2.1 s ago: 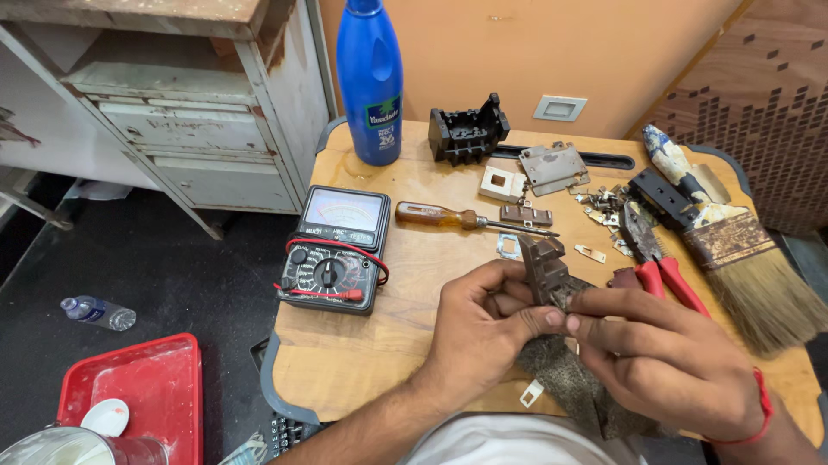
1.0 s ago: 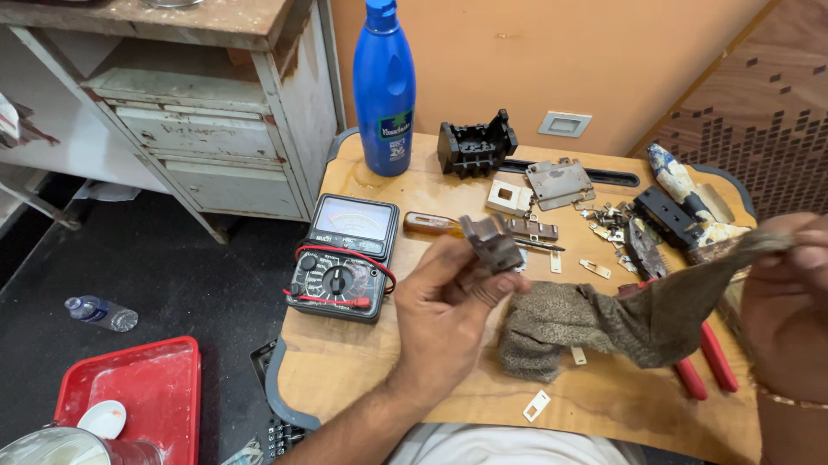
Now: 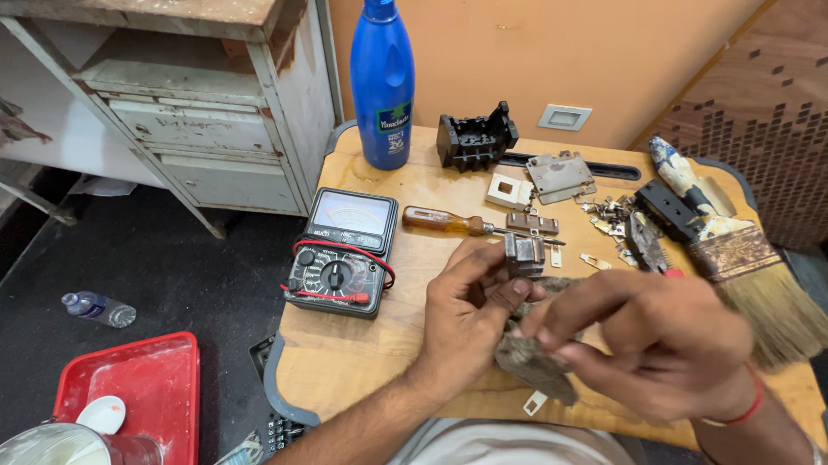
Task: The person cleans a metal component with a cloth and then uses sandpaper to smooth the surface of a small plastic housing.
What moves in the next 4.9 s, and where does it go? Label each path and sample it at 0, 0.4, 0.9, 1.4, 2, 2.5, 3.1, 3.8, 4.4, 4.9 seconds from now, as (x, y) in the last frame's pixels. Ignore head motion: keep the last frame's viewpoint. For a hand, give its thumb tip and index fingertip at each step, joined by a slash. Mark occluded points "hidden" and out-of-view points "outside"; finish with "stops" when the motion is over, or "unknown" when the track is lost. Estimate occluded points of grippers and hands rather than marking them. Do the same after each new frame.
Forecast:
E-shaped metal core: (524, 256) (534, 277) (586, 346) (493, 237) (501, 230) (528, 263) (538, 297) (527, 276) (526, 278) (487, 265)
grey-brown cloth: (537, 351) (555, 341) (606, 351) (572, 273) (503, 300) (630, 256) (560, 300) (549, 308) (545, 322) (532, 335)
left hand: (523, 285)/(520, 255) (526, 295)/(538, 263) (528, 331)/(580, 313) (504, 273)/(507, 245) (503, 288)/(511, 253) (513, 286)/(557, 268) (519, 289)/(545, 300) (503, 268)/(525, 291) (503, 273)/(532, 282) (466, 248)/(488, 279)
right hand: (558, 341)/(621, 352) (571, 262)/(627, 293) (569, 179)/(601, 198) (666, 131)/(712, 127) (543, 323)/(515, 302) (688, 214)/(693, 191) (576, 281)/(541, 260) (574, 264)/(546, 242) (559, 269)/(542, 251) (522, 281)/(524, 266)

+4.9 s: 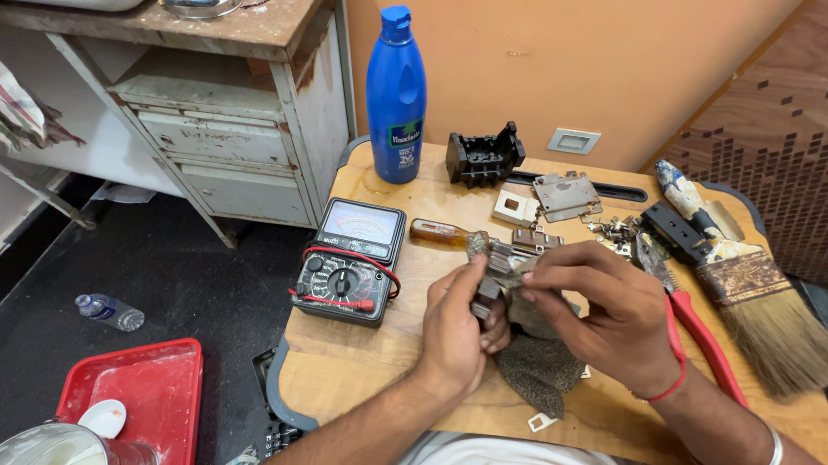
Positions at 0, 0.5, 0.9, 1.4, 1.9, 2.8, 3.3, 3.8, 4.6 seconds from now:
E-shaped metal core: (494, 278) (482, 274) (477, 268) (423, 247) (486, 255) (462, 280) (475, 253) (488, 248) (483, 264)
grey-brown cloth: (537, 346) (535, 356) (534, 348) (610, 279) (505, 313) (521, 302) (503, 338) (524, 340) (524, 343)
left hand: (474, 261)/(495, 291) (465, 253)/(492, 279) (461, 249)/(503, 266) (395, 224)/(449, 235) (446, 251)/(487, 249) (412, 252)/(463, 239) (400, 267)/(477, 234) (463, 259)/(490, 236) (463, 268)/(488, 235)
right hand: (528, 293)/(529, 278) (532, 297)/(510, 275) (569, 313)/(528, 284) (686, 222)/(676, 214) (568, 315)/(543, 298) (548, 269)/(550, 250) (505, 312)/(479, 284) (511, 295)/(523, 260) (503, 287)/(502, 268)

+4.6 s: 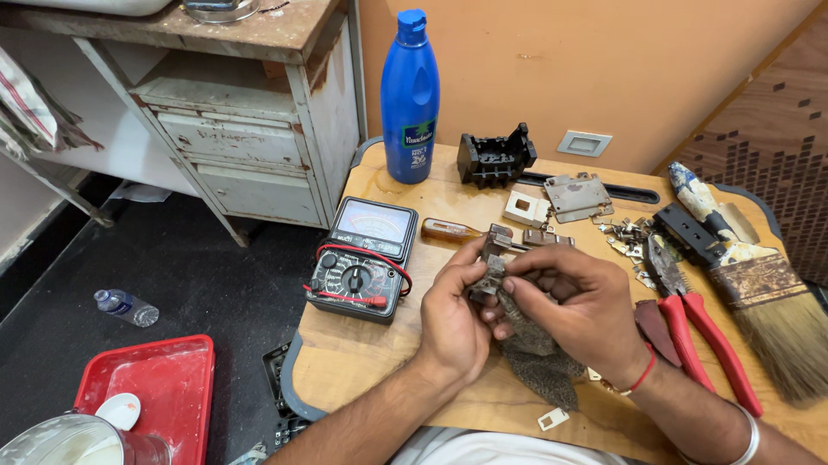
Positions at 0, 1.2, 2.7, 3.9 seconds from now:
E-shaped metal core: (493, 264) (532, 260) (491, 260) (482, 309)
grey-brown cloth: (533, 342) (558, 357) (656, 244) (571, 269)
left hand: (473, 267)/(498, 235) (516, 269)/(550, 258) (466, 244)/(520, 247) (471, 262)/(528, 243)
right hand: (513, 286)/(512, 267) (561, 271)/(552, 246) (772, 168)/(773, 128) (481, 329)/(477, 233)

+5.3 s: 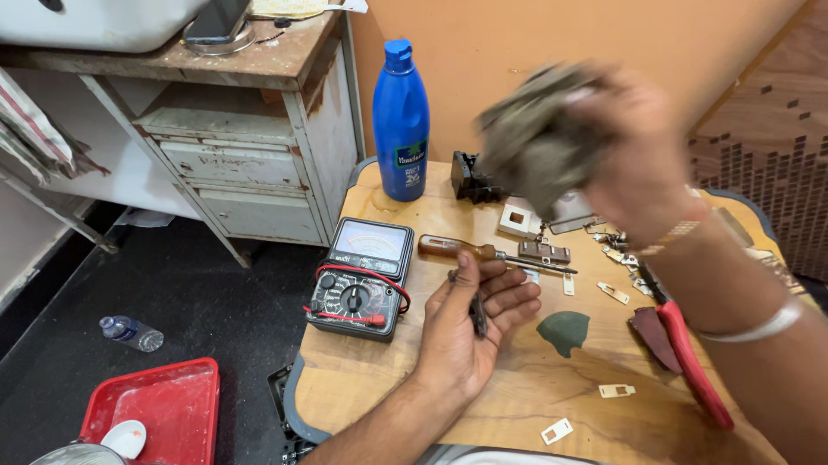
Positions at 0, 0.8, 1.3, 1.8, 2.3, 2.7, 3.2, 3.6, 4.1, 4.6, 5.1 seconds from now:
E-shaped metal core: (474, 307) (538, 316) (695, 264) (678, 289) (665, 278) (638, 293) (627, 291) (653, 291) (639, 297) (529, 278) (552, 289)
grey-brown cloth: (541, 139) (457, 203) stops
thin square metal frame clip: (530, 275) (530, 275) (530, 275) (530, 275) (548, 284) (553, 282) (527, 281) (523, 284) (524, 283) (520, 273) (553, 265)
left hand: (459, 258)/(500, 269) (506, 252)/(572, 306) (564, 298)/(559, 264) (526, 278)/(542, 262) (552, 277)/(546, 272) (550, 280)/(552, 287) (530, 286)/(522, 281) (523, 290)/(515, 287) (524, 289)/(516, 286) (521, 274)/(517, 262) (538, 307)/(538, 302)
right hand: (572, 99)/(567, 73) (541, 368)/(544, 261) (743, 244)/(654, 261) (714, 254)/(654, 291) (657, 295)/(635, 300) (634, 323)/(619, 309) (661, 299)/(604, 260) (670, 306)/(607, 270) (663, 299)/(599, 270) (550, 299)/(537, 275) (561, 279)/(554, 273)

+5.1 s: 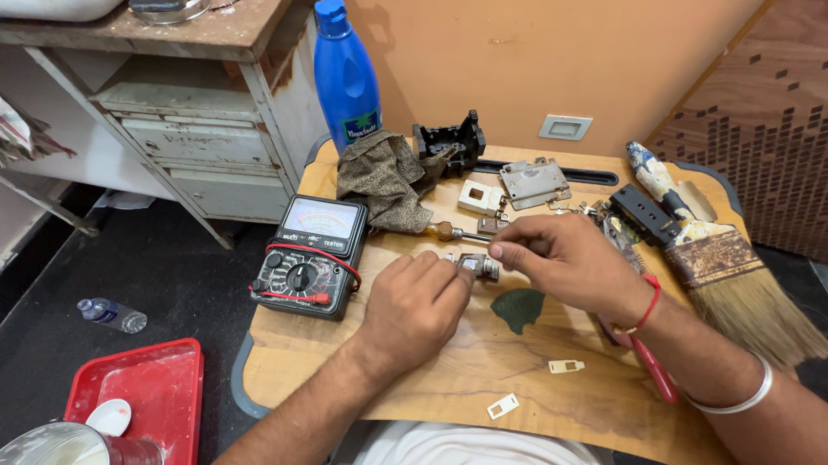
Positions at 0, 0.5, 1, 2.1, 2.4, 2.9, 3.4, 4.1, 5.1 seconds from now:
E-shaped metal core: (476, 266) (470, 266) (471, 266) (474, 264) (472, 268) (470, 267) (471, 268) (459, 264) (459, 264)
thin square metal frame clip: (495, 242) (469, 261) (471, 265) (472, 262) (469, 267) (467, 266) (469, 267) (469, 267) hidden
small white plastic housing: (480, 198) (480, 198) (480, 198) (480, 198) (480, 198) (480, 198) (481, 196) (536, 225) (478, 238)
left hand: (462, 285)/(461, 280) (464, 292)/(466, 287) (468, 283)/(465, 249) (456, 276)/(460, 249) (454, 279)/(458, 252) (447, 278)/(457, 245) (442, 277)/(448, 247) (513, 275)/(487, 215) (480, 257)/(467, 242)
right hand: (495, 256)/(492, 250) (485, 270)/(484, 252) (485, 278)/(484, 246) (488, 277)/(489, 252) (483, 282)/(483, 255) (481, 281)/(483, 254) (484, 211)/(490, 181) (571, 215)/(511, 221) (524, 325)/(527, 283)

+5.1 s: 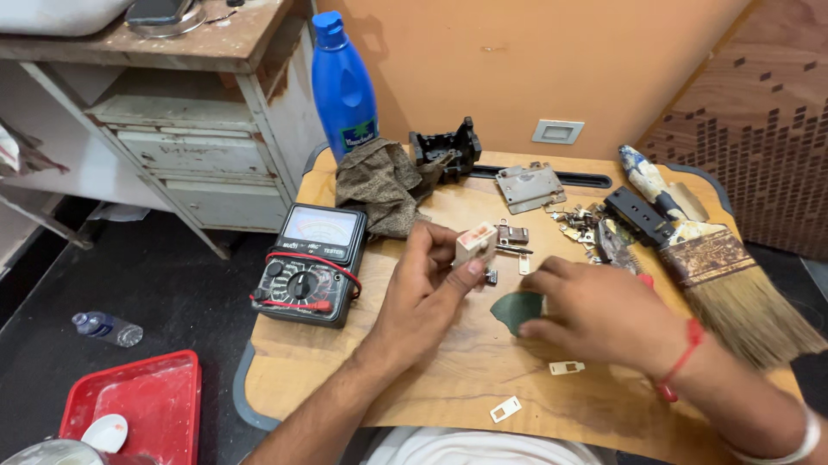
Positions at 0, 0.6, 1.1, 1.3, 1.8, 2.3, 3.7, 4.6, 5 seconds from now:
small white plastic housing: (475, 244) (473, 261) (472, 263) (482, 267) (544, 279) (547, 277) (537, 280) (543, 289) (541, 300)
green sandpaper piece: (517, 310) (525, 300) (529, 300) (532, 293) (566, 281) (570, 276) (552, 305) (570, 285) (573, 290)
left hand: (477, 262)/(464, 248) (503, 287)/(490, 238) (505, 265)/(481, 252) (514, 264)/(496, 258) (562, 280)/(545, 264) (572, 277)/(553, 265) (569, 271)/(549, 268) (559, 305)/(561, 286) (562, 302)/(553, 292)
right hand: (522, 329)/(524, 288) (517, 319)/(526, 287) (540, 327)/(521, 282) (546, 303)/(527, 268) (578, 248)/(580, 238) (585, 229)/(575, 222) (582, 255)/(568, 247) (591, 260)/(573, 251) (606, 248)/(589, 246)

